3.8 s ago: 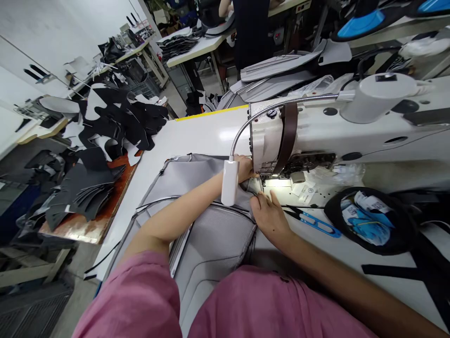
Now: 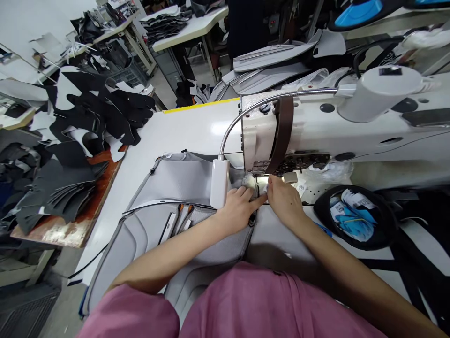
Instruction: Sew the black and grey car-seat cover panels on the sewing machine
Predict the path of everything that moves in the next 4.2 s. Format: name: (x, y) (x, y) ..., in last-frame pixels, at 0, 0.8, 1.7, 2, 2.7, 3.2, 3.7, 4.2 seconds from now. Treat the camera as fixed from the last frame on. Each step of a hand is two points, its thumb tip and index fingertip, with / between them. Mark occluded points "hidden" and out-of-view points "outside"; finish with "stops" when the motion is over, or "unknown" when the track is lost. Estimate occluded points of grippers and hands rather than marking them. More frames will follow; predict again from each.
grey car-seat cover panel: (181, 235) (178, 234) (181, 232) (180, 232) (182, 231) (184, 227) (183, 223) (186, 227)
left hand: (249, 209)/(264, 196) (243, 201)/(255, 192) (253, 202)/(253, 203) (248, 204)/(253, 200) (251, 195)/(252, 194) (252, 192)/(251, 190) (251, 185)/(250, 183) (246, 198)/(251, 189)
right hand: (272, 186)/(269, 186) (261, 190)/(258, 191) (262, 192)/(265, 196) (258, 200)/(255, 200) (260, 200)/(258, 199) (261, 198)/(258, 200) (269, 202)/(267, 194) (255, 210)/(249, 212)

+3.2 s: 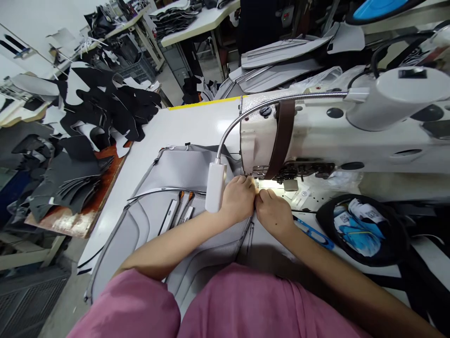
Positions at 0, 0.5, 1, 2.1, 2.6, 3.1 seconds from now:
grey car-seat cover panel: (181, 225) (177, 228) (179, 232) (176, 248) (177, 240) (174, 240)
left hand: (252, 195)/(252, 193) (251, 188)/(251, 186) (245, 201)/(252, 191) (248, 186)/(254, 185) (250, 185)/(253, 185) (257, 200)/(252, 186)
right hand: (262, 201)/(258, 203) (269, 206)/(267, 198) (254, 213)/(247, 214) unknown

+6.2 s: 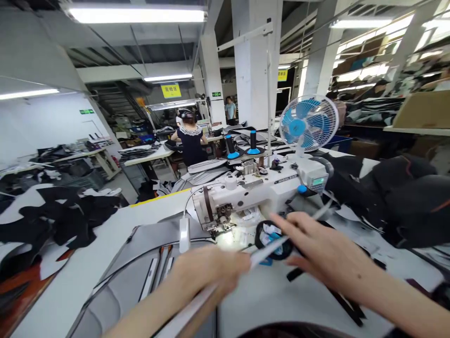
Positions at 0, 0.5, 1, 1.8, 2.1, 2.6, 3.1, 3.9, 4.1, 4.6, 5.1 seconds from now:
grey car-seat cover panel: (158, 277) (151, 314) (156, 300) (168, 275) (168, 279) (164, 281) (165, 283) (178, 267) (177, 263) (177, 254) (179, 246)
long grey strip with black edge: (250, 264) (227, 320) (233, 332) (222, 308) (223, 311) (228, 317) (226, 298) (227, 318) (226, 316) (232, 324) (230, 320)
right hand: (293, 247)/(272, 220) outside (227, 283)/(216, 279) (220, 270)/(207, 264) (220, 275)/(209, 266) (224, 314)/(217, 319) outside (223, 293)/(216, 278) (223, 293)/(218, 282) (227, 294)/(221, 293) (229, 291)/(221, 291)

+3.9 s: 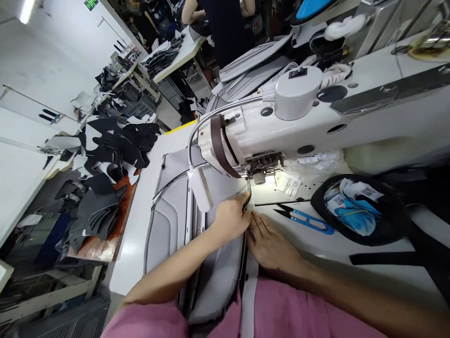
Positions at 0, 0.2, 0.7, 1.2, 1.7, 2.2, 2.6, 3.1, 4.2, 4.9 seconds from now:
grey car-seat cover panel: (197, 221) (197, 215) (195, 208) (196, 199) (196, 190) (194, 172) (191, 168) (179, 161) (182, 192) (181, 191)
long grey strip with black edge: (250, 280) (248, 277) (255, 284) (253, 281) (255, 278) (253, 271) (248, 275) (248, 275) (247, 277) (241, 281)
left hand: (243, 212)/(249, 194) (245, 203)/(249, 187) (253, 222)/(248, 194) (252, 227)/(248, 198) (250, 202)/(250, 193) (248, 186)/(246, 187) (213, 201)/(216, 188) (215, 203)/(235, 199) (243, 204)/(244, 193) (241, 206)/(247, 197)
right hand: (251, 241)/(245, 226) (250, 243)/(246, 230) (255, 246)/(249, 240) (257, 249)/(248, 241) (257, 242)/(247, 229) (255, 237)/(244, 227) (239, 249)/(224, 221) unknown

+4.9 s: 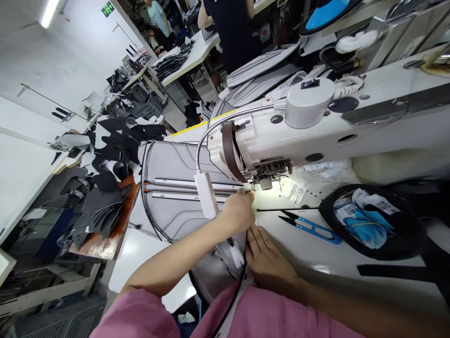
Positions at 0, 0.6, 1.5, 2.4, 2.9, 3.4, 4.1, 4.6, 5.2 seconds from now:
grey car-seat cover panel: (186, 192) (186, 186) (184, 171) (181, 192) (180, 184) (185, 213) (189, 217) (193, 199) (193, 188)
long grey strip with black edge: (243, 286) (241, 280) (244, 273) (233, 294) (244, 282) (245, 269) (253, 243) (250, 253) (248, 244)
left hand: (244, 210)/(250, 201) (246, 220)/(249, 199) (247, 196)/(250, 194) (199, 237)/(221, 225) (233, 202)/(245, 197) (248, 206)/(251, 198) (242, 247)/(249, 220) (252, 217)/(253, 198) (243, 209)/(252, 203)
right hand: (246, 258)/(244, 239) (250, 246)/(246, 231) (252, 237)/(246, 221) unknown

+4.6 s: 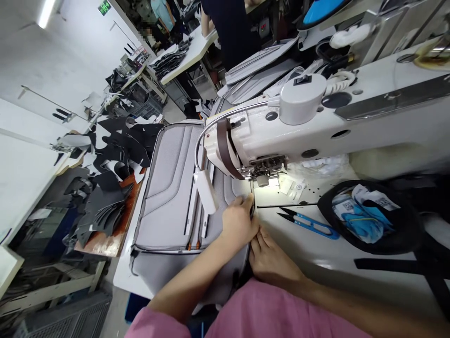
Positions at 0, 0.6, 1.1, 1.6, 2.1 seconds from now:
grey car-seat cover panel: (193, 197) (193, 187) (192, 179) (193, 173) (194, 172)
long grey strip with black edge: (250, 249) (247, 241) (252, 214) hidden hidden
left hand: (251, 215)/(252, 195) (242, 206)/(251, 200) (256, 197)/(242, 179) (239, 232)/(246, 208) (240, 202)/(249, 202)
right hand: (253, 253)/(250, 241) (254, 246)/(250, 236) (253, 234)/(250, 225) (255, 228)/(249, 223) (254, 214)/(250, 215)

